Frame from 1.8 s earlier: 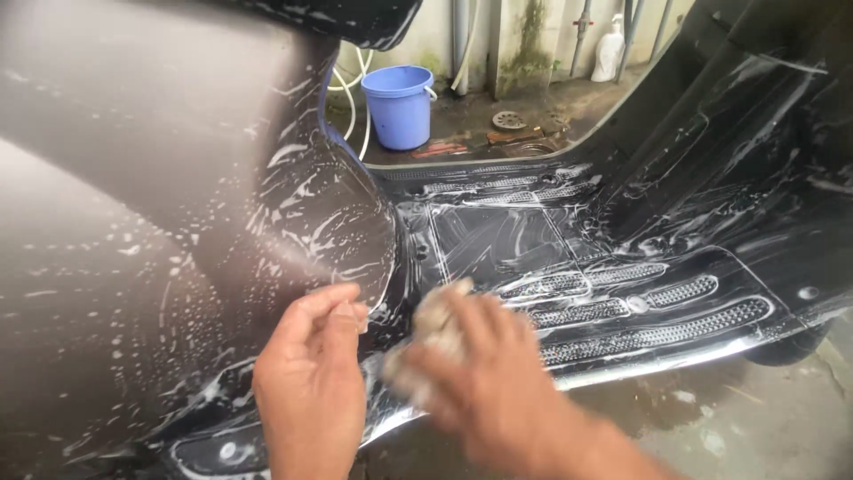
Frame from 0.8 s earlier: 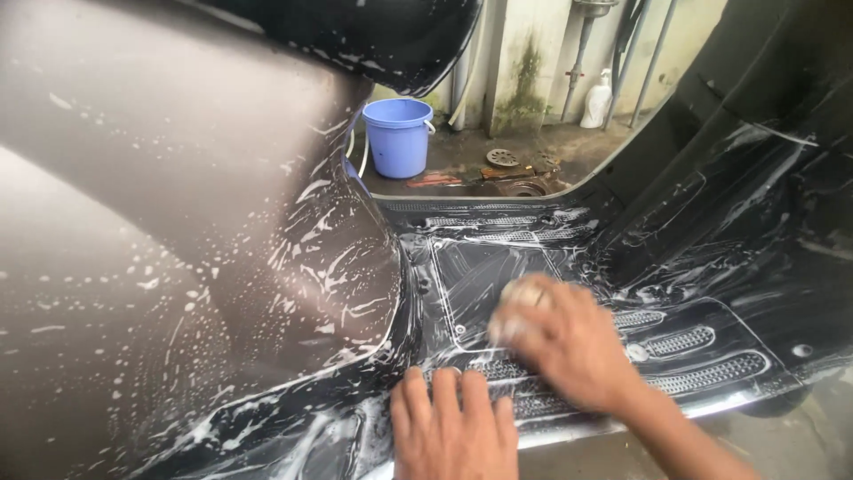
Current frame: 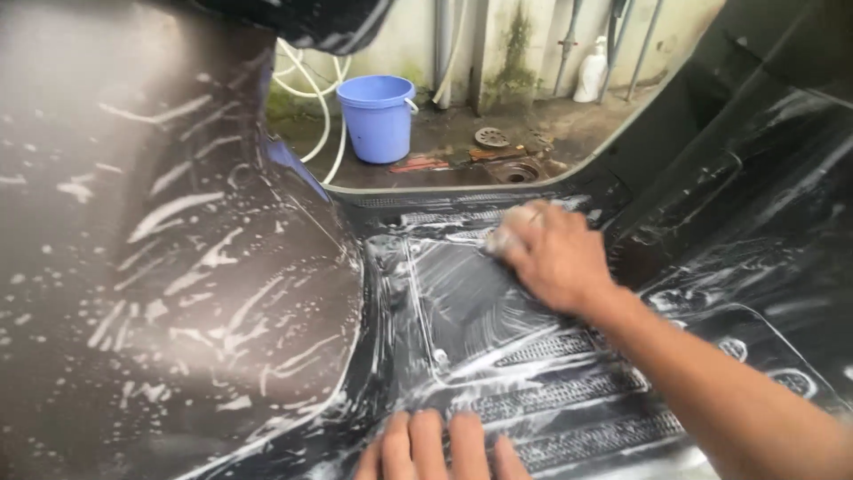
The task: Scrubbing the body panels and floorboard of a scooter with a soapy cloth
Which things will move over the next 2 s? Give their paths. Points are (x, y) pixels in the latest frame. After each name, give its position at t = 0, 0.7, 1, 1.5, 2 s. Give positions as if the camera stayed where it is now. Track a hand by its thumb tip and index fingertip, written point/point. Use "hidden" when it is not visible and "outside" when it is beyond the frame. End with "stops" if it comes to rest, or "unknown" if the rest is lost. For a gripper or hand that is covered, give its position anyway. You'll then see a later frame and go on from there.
beige soapy cloth: (512, 233) (608, 328) (780, 298) (845, 279) (547, 336)
left hand: (495, 431)/(466, 447) (515, 453)/(472, 462) (501, 465)/(469, 469) (487, 466)/outside (438, 457)/(434, 412)
right hand: (497, 233)/(507, 225) (583, 355)/(597, 308) (727, 361)/(704, 331) (839, 315)/(798, 292) (517, 353)/(521, 336)

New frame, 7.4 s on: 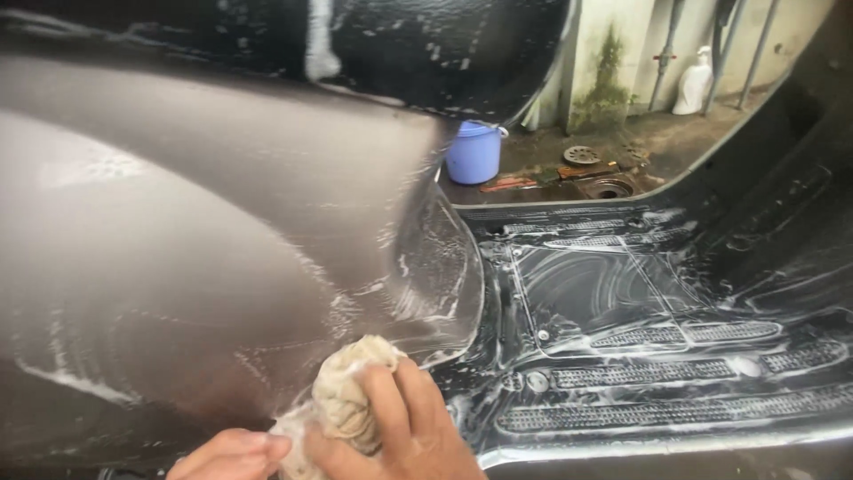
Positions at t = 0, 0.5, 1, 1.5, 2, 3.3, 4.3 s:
beige soapy cloth: (346, 395) (491, 293) (454, 211) (485, 276) (494, 363) (546, 318) (620, 209)
left hand: (258, 473)/(273, 456) (378, 418)/(415, 411) unknown
right hand: (314, 419)/(308, 418) (482, 311)/(483, 285) (452, 191)/(444, 203) (492, 283)/(488, 270) (479, 419)/(470, 374) (536, 348)/(540, 308) (584, 215)/(614, 215)

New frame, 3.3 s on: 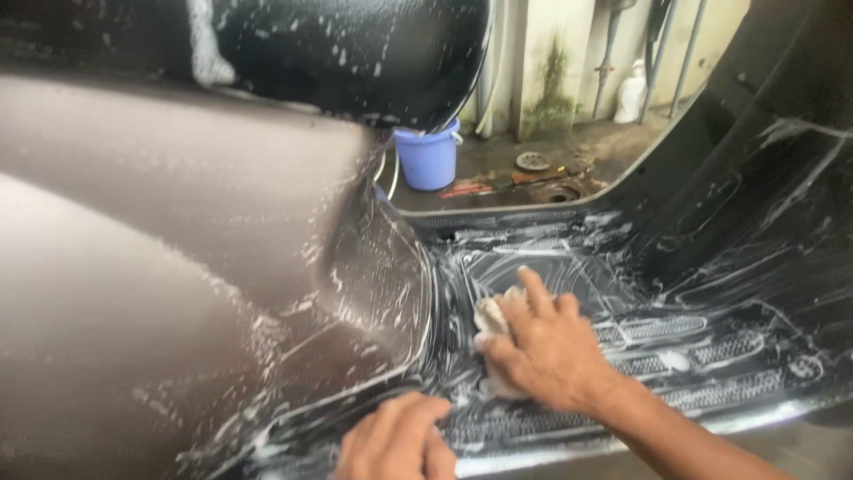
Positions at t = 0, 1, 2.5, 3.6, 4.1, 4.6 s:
beige soapy cloth: (498, 327) (568, 216) (610, 320) (496, 381) (471, 271) (563, 226)
left hand: (438, 437)/(450, 404) (510, 371)/(526, 363) (481, 391)/(481, 345) (399, 390)/(403, 353) (487, 384)/(482, 360) (499, 384)/(496, 382)
right hand: (490, 358)/(493, 317) (535, 223)/(563, 222) (582, 335)/(576, 320) (497, 406)/(491, 379) (459, 294)/(461, 262) (533, 236)/(551, 239)

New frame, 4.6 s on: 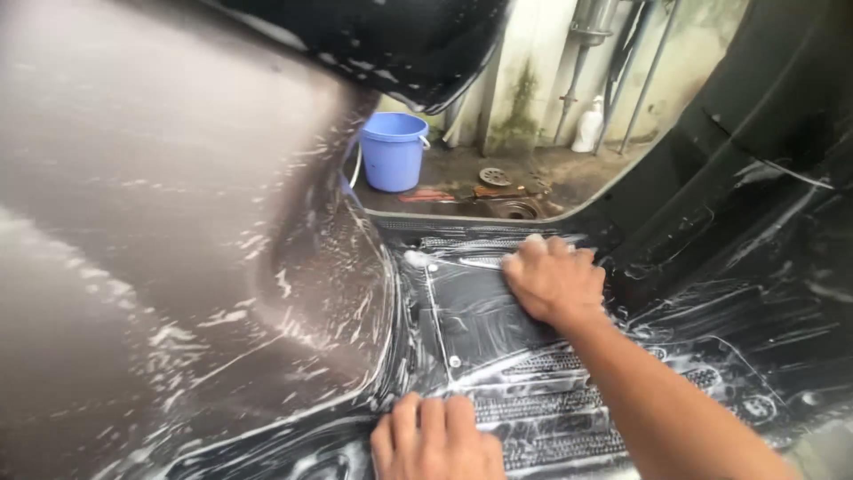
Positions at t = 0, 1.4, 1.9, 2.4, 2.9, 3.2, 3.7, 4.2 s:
beige soapy cloth: (533, 249) outside (575, 361) (486, 375) (480, 338) (433, 275) (580, 327) (606, 376)
left hand: (458, 429)/(455, 427) (482, 455)/(484, 455) (463, 455)/(479, 427) (361, 440)/(364, 406) (407, 422)/(415, 402) (442, 413)/(456, 396) (485, 437)/(498, 414) (499, 458)/(504, 433)
right hand: (502, 256)/(518, 261) (769, 330)/(792, 291) (544, 392)/(544, 362) (430, 438)/(439, 386) (454, 401)/(452, 366) (427, 302)/(428, 279) (565, 367)/(560, 344) (606, 399)/(598, 375)

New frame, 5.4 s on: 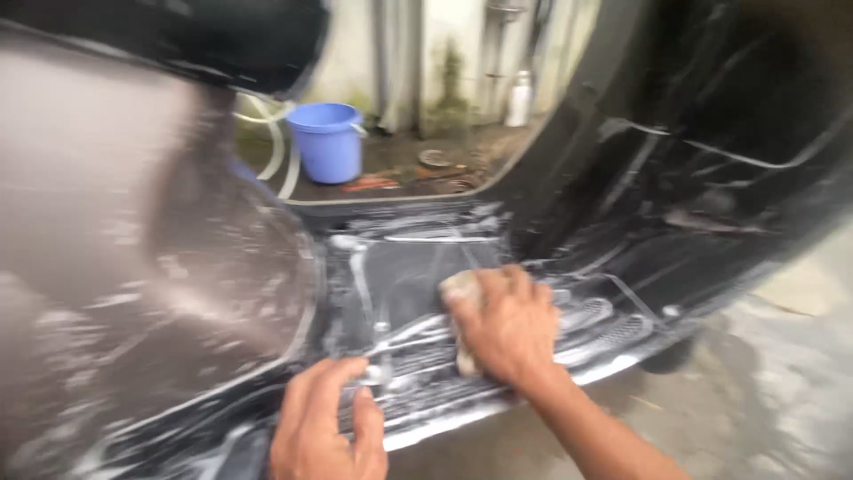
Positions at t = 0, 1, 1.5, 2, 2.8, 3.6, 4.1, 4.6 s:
beige soapy cloth: (464, 300) (347, 382) (381, 255) (359, 226) (464, 259) (522, 332) (446, 327) (418, 310)
left hand: (359, 391)/(363, 359) (281, 423)/(306, 384) (379, 372)/(378, 373) (377, 351)/(379, 366) (395, 381)/(379, 388) (397, 388)/(383, 388) (351, 377)/(348, 346) (301, 378)/(300, 351)
right hand: (437, 312)/(467, 286) (346, 392)/(352, 347) (344, 291)/(340, 266) (345, 246)/(339, 231) (447, 281)/(451, 265) (495, 369)/(495, 330) (416, 379)/(413, 328) (396, 341)/(401, 316)

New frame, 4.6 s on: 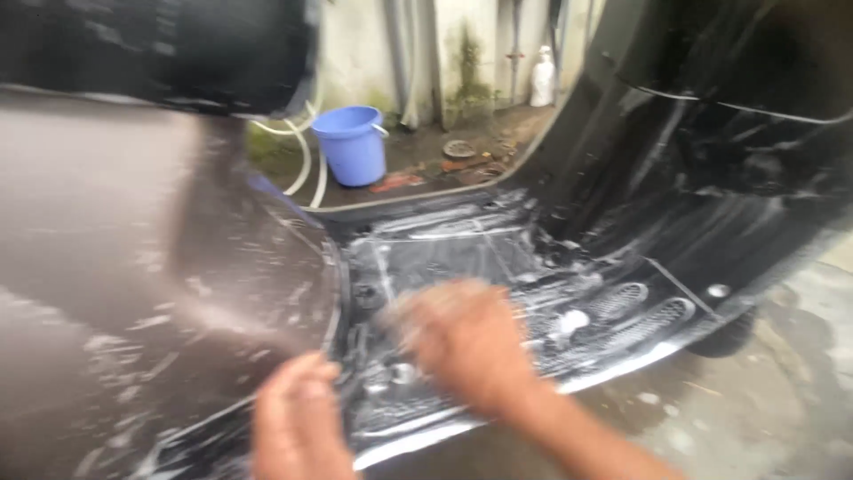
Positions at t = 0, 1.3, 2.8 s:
beige soapy cloth: (429, 309) (463, 329) (459, 302)
left hand: (316, 382)/(316, 356) (395, 402)/(389, 366) (471, 358)/(432, 311)
right hand: (411, 341)/(416, 315) (474, 345)/(482, 293) (540, 320)/(513, 268)

